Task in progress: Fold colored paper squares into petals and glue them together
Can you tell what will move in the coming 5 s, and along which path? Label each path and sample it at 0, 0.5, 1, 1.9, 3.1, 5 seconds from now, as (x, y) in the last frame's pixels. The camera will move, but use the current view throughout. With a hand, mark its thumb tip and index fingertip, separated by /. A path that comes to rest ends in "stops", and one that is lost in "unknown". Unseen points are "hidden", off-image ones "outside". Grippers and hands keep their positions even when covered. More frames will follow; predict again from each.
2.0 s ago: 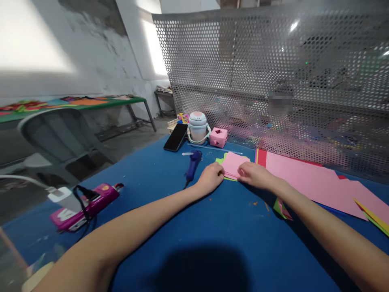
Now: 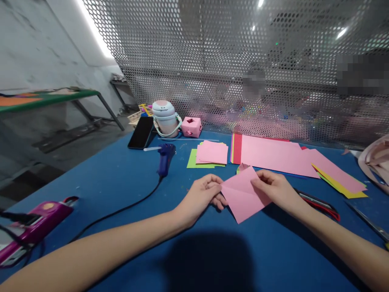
pink paper square: (245, 194) (243, 215) (242, 221) (240, 220) stops
left hand: (225, 186)/(223, 185) (223, 198)/(227, 202) (225, 204)/(230, 214) (224, 206)/(223, 214) (221, 200)/(221, 206) (237, 241)/(240, 245)
right hand: (254, 178)/(253, 184) (254, 207)/(248, 205) (256, 216)/(249, 218) (252, 227)/(249, 227) (255, 229)/(252, 233) (256, 232)/(253, 236)

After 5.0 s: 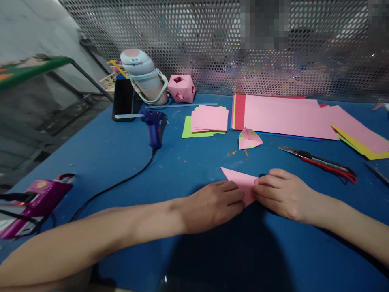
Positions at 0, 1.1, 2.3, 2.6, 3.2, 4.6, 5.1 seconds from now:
pink paper square: (244, 185) (245, 183) (250, 185) (244, 185) (250, 184) (247, 166) (248, 178)
left hand: (240, 207)/(243, 209) (264, 270)/(249, 216) (262, 256)/(252, 216) (261, 254)/(252, 216) (257, 234)/(255, 208) (233, 169)/(232, 176) (232, 168)/(232, 157)
right hand: (260, 198)/(256, 199) (253, 177)/(243, 181) (287, 180)/(274, 184) (248, 207)/(230, 173) (297, 208)/(281, 181) (271, 156)/(268, 146) (260, 180)/(251, 165)

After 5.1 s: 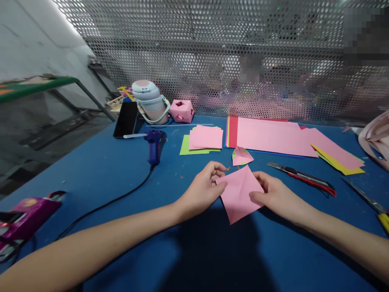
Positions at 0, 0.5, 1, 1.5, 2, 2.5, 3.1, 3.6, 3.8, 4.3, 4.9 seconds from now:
pink paper square: (240, 193) (241, 202) (237, 208) (234, 208) (233, 208) (233, 207) (235, 204) (236, 204) (236, 204) (235, 203) (243, 207)
left hand: (226, 184)/(226, 173) (220, 185)/(225, 186) (220, 186)/(223, 192) (217, 186)/(222, 192) (215, 186)/(221, 192) (214, 184)/(221, 190) (235, 229)/(237, 234) (236, 227)/(236, 231) (237, 226)/(236, 230) (236, 235)/(234, 235) (239, 247)/(233, 246)
right hand: (252, 195)/(243, 180) (256, 191)/(259, 198) (251, 207)/(240, 204) (249, 211)/(239, 211) (248, 214)/(239, 214) (247, 216)/(239, 215) (248, 218)/(240, 216) (248, 218)/(239, 214) (248, 218)/(240, 215) (249, 215)/(241, 214) (277, 216)/(254, 206)

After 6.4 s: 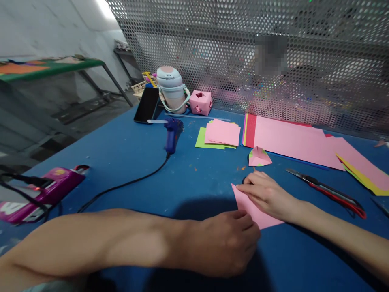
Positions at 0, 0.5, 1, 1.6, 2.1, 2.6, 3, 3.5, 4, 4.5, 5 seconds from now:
pink paper square: (256, 209) (252, 209) (257, 210) (254, 213) (256, 209) (261, 216) (255, 201) (255, 185) (258, 192) (256, 199) (252, 201)
left hand: (248, 254)/(242, 251) (248, 256)/(241, 251) (252, 253)/(246, 248) (252, 257)/(242, 250) (254, 250)/(248, 245) (252, 232)/(256, 211) (251, 198)/(251, 192) (236, 182)/(253, 174) (248, 178)/(243, 183) (253, 191)/(254, 181) (249, 195)/(250, 186)
right hand: (246, 190)/(237, 192) (248, 195)/(237, 192) (297, 217)/(281, 212) (240, 192)/(232, 190) (292, 223)/(276, 221) (276, 223)/(267, 205) (264, 206)/(261, 197) (267, 189)/(260, 190) (266, 186)/(266, 174) (266, 192)/(265, 173) (261, 196)/(259, 177)

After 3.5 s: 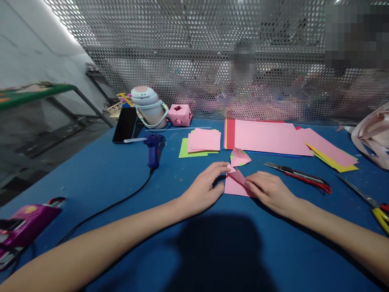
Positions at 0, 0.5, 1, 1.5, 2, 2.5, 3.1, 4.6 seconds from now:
pink paper square: (237, 183) (239, 188) (237, 195) (235, 198) (238, 200) (236, 199) (236, 204) (242, 216)
left hand: (220, 184)/(234, 173) (228, 178)/(224, 183) (234, 188)/(235, 179) (231, 193)/(232, 185) (231, 196)/(225, 191) (232, 193)/(229, 183) (224, 192)/(234, 183) (235, 197)/(241, 210)
right hand: (248, 184)/(243, 186) (245, 182)/(246, 171) (245, 187)/(244, 170) (243, 192)/(239, 175) (246, 188)/(241, 174) (245, 189)/(241, 184) (244, 186)/(246, 196) (239, 193)/(245, 203)

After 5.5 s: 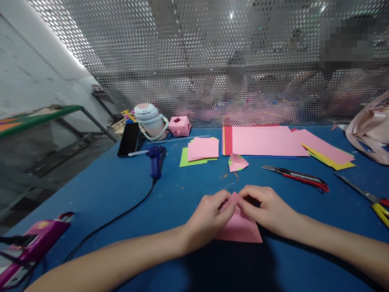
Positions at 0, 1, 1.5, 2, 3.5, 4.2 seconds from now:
pink paper square: (239, 222) (239, 216) (240, 218) (237, 217) (234, 213) (235, 214)
left hand: (234, 201)/(232, 211) (227, 208)/(238, 205) (235, 210)/(239, 204) (238, 206)/(237, 204) (240, 198)/(240, 204) (238, 200)/(241, 206)

